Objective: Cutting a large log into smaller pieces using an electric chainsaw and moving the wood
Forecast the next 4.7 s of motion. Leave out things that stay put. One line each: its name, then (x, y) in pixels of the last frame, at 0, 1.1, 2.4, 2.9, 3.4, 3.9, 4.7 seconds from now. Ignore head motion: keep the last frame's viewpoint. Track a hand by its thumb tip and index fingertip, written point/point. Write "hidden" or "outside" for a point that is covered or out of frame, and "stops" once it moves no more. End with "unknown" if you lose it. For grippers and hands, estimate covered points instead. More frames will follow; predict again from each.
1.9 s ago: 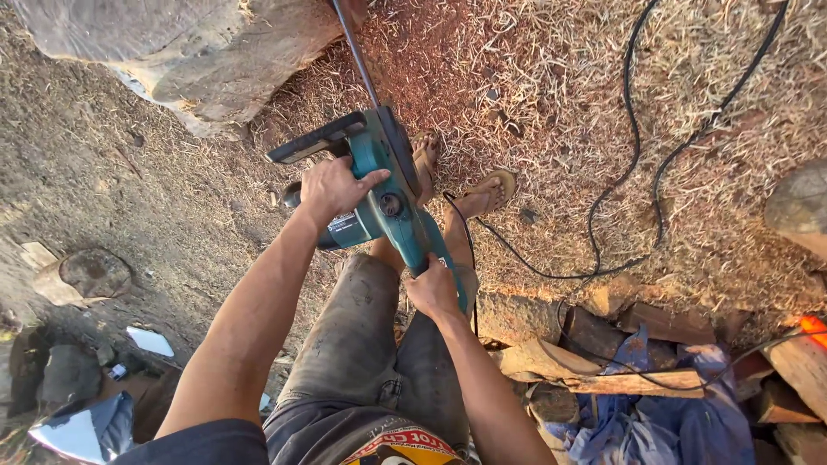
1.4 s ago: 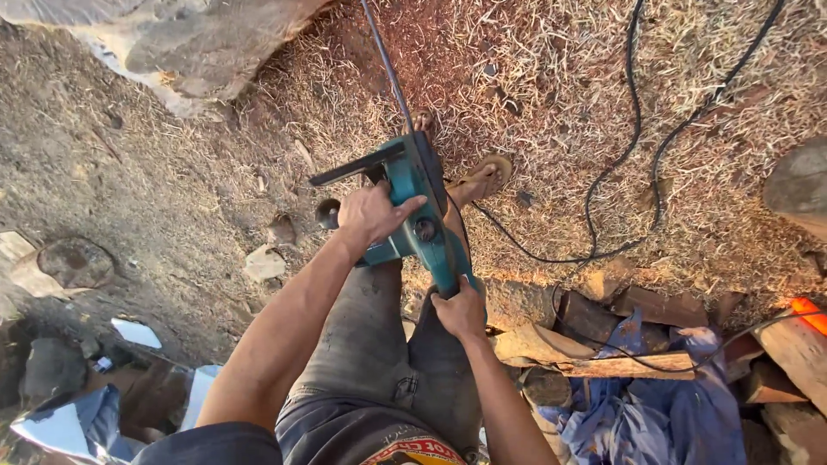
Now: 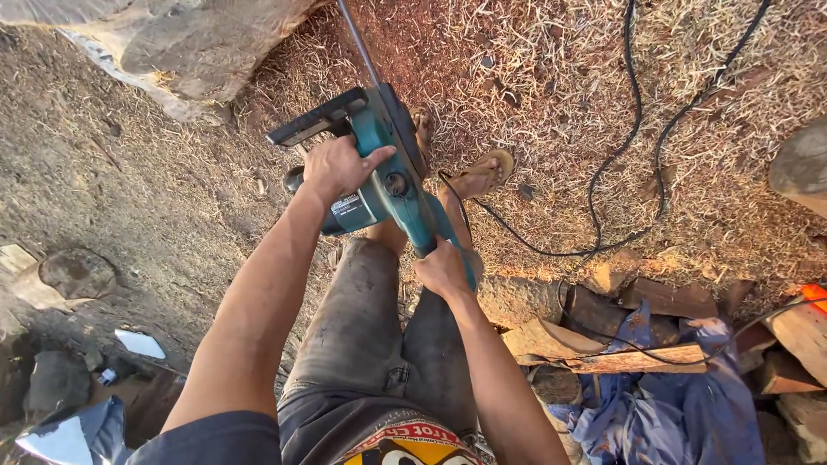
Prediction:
teal corded electric chainsaw: (393, 177) (395, 179) (398, 182) (404, 196) (437, 234) (421, 217) (418, 197)
left hand: (392, 148)/(357, 159) (392, 149)/(361, 162) (394, 155)/(364, 167) (400, 170)/(371, 181) (434, 218)/(403, 223) (415, 200)/(387, 205) (426, 176)/(387, 172)
right hand: (421, 265)/(426, 245) (425, 263)/(427, 248) (425, 268)/(432, 251) (430, 278)/(436, 265) (452, 307)/(470, 289) (430, 283)/(453, 274) (438, 265)/(445, 253)

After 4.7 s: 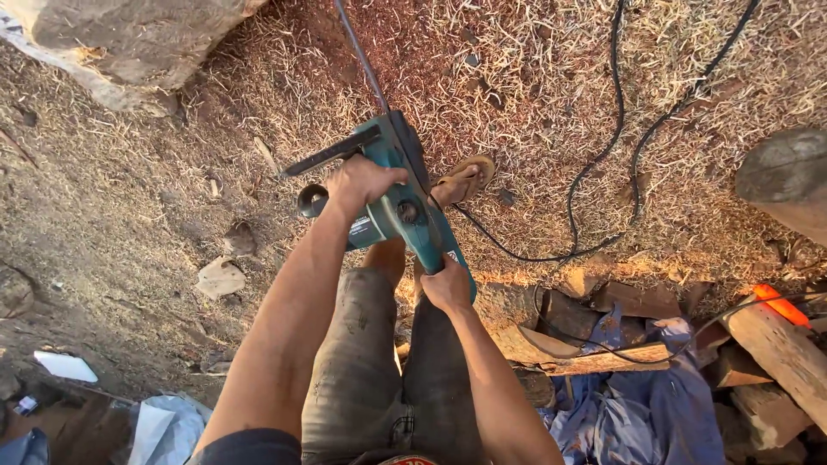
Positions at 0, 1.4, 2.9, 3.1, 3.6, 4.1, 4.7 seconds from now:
teal corded electric chainsaw: (404, 203) (391, 191) (383, 180) (383, 180) (382, 182) (381, 181) (391, 203)
left hand: (419, 180)/(371, 175) (395, 173)/(360, 175) (385, 154)/(358, 156) (385, 154)/(358, 157) (383, 155)/(357, 156) (388, 156)/(359, 156) (396, 176)/(372, 180)
right hand: (425, 277)/(431, 263) (403, 250)/(413, 239) (400, 239)/(405, 231) (402, 238)/(406, 230) (399, 241)/(405, 231) (399, 241)/(403, 232) (397, 261)/(407, 251)

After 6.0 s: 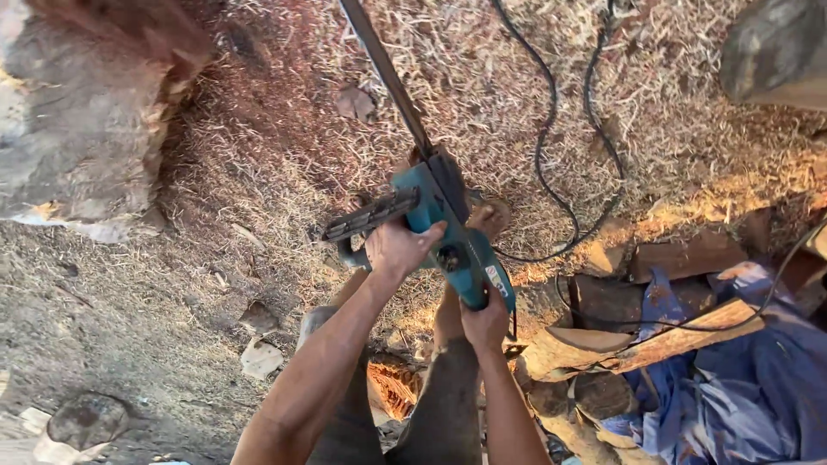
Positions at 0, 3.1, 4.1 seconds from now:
teal corded electric chainsaw: (445, 245) (510, 158) (510, 158)
large gray log block: (84, 116) hidden outside
right hand: (458, 298)/(480, 280) (346, 196)/(357, 189) outside

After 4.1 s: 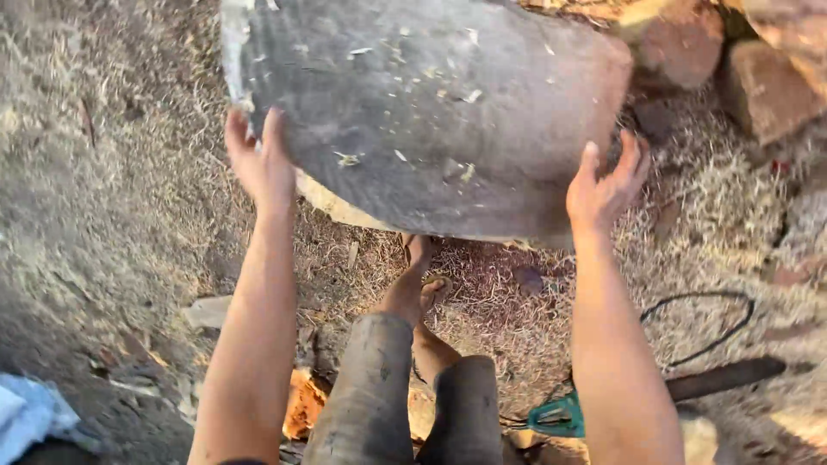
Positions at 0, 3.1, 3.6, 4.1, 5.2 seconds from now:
large gray log block: (426, 116) hidden (347, 135) (314, 123) (277, 83)
left hand: (281, 115)/(238, 115) (344, 333)/(368, 341) (347, 211)/(346, 186) (281, 116)/(336, 130) (277, 93)/(320, 126)

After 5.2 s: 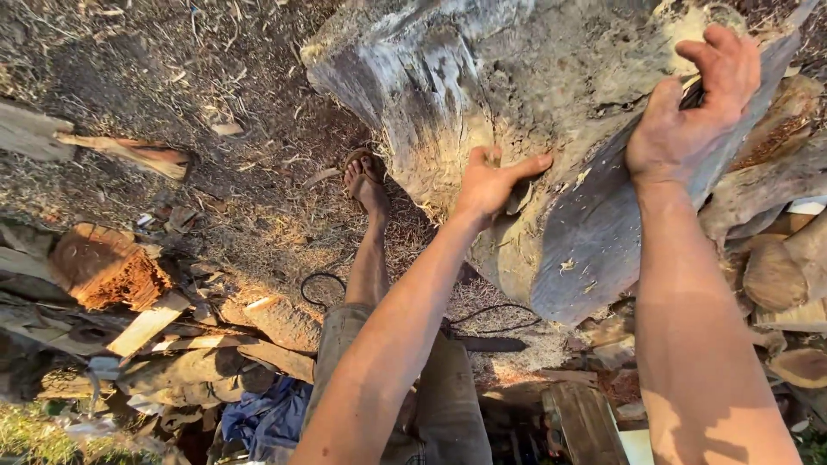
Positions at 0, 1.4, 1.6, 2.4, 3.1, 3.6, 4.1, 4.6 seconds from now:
large gray log block: (549, 129) (527, 151) (523, 154) (538, 191) (524, 152) stops
right hand: (674, 78)/(681, 49) (644, 94)/(665, 84) (615, 103)/(640, 89) (467, 171)/(492, 145) (414, 305)/(436, 282) (508, 324)/(531, 303) (321, 376)/(315, 384) outside/(322, 457)

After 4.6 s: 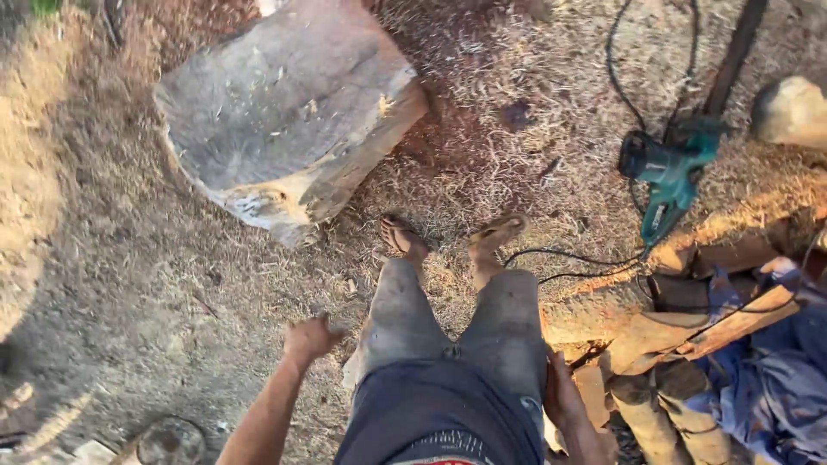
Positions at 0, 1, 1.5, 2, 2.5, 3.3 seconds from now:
teal corded electric chainsaw: (677, 165) (670, 173) (641, 211) (546, 209) (438, 217) (474, 212)
left hand: (353, 326)/(337, 312) (697, 165)/(676, 157) (680, 204)/(641, 209) (565, 174)/(534, 212) (396, 203)/(399, 234) (423, 192)/(419, 227)
right hand: (558, 350)/(534, 344) (590, 297)/(609, 285) (633, 281)/(655, 278) (622, 264)/(634, 240) (512, 263)/(528, 235) (538, 275)/(556, 262)

